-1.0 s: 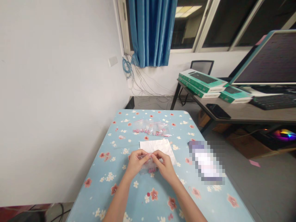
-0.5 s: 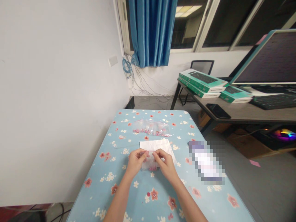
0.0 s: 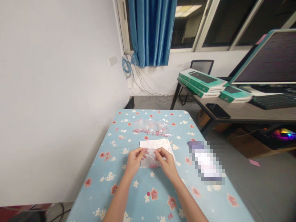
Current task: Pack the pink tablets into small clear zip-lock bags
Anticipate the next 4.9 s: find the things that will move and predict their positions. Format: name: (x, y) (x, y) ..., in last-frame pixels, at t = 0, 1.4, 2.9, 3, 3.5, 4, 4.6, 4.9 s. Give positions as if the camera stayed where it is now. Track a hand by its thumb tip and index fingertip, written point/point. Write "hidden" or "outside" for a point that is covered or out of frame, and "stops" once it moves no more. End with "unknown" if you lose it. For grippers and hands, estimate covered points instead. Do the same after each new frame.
small clear zip-lock bag of pink tablets: (151, 158) (149, 159) (134, 126) stops
left hand: (146, 149)/(148, 152) (146, 149)/(151, 153) (132, 125)/(130, 122) (133, 128)/(132, 124) (149, 147)/(148, 149) (156, 164)/(154, 169) (156, 165)/(156, 169) (157, 168)/(159, 169)
right hand: (155, 151)/(155, 156) (155, 152)/(156, 159) (137, 125)/(137, 125) (138, 127)/(138, 124) (152, 155)/(153, 157) (156, 175)/(160, 177) (158, 166)/(162, 172) (164, 159)/(164, 167)

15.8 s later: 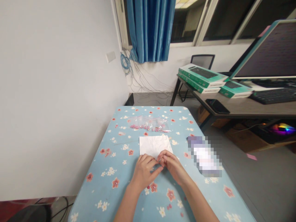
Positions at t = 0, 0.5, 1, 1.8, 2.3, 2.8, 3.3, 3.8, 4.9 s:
left hand: (161, 167)/(160, 164) (162, 170)/(159, 164) (130, 136)/(130, 134) (131, 128)/(132, 128) (137, 128)/(136, 124) (142, 129)/(140, 122) (145, 129)/(143, 123) (140, 129)/(142, 128) (142, 146)/(148, 144)
right hand: (162, 156)/(160, 157) (163, 155)/(160, 158) (142, 131)/(141, 129) (134, 127)/(135, 125) (162, 126)/(167, 118) (155, 129)/(156, 122) (152, 130)/(152, 123) (156, 129)/(155, 124) (155, 141)/(154, 145)

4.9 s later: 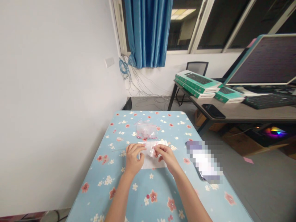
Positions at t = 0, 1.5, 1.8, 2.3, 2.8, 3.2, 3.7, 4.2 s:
small clear zip-lock bag: (151, 150) (150, 159) (150, 159) (148, 156) (153, 159) (154, 159) (153, 158) (152, 159)
left hand: (141, 152)/(147, 150) (149, 154)/(150, 155) (147, 152)/(149, 155) (141, 149)/(142, 151) (162, 175)/(156, 146) (162, 170)/(156, 148) (158, 162)/(154, 149) (158, 166)/(153, 148)
right hand: (154, 147)/(154, 151) (150, 152)/(151, 158) (151, 153)/(152, 158) (153, 153)/(153, 158) (156, 157)/(159, 162) (158, 155)/(160, 161) (155, 154)/(155, 145) (151, 153)/(148, 147)

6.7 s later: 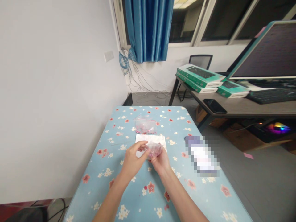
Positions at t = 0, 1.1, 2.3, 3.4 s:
small clear zip-lock bag: (153, 150) (157, 152) (118, 147) (123, 152)
right hand: (156, 142)/(156, 145) (153, 143)/(156, 148) (153, 137)/(156, 147) (144, 141)/(146, 143)

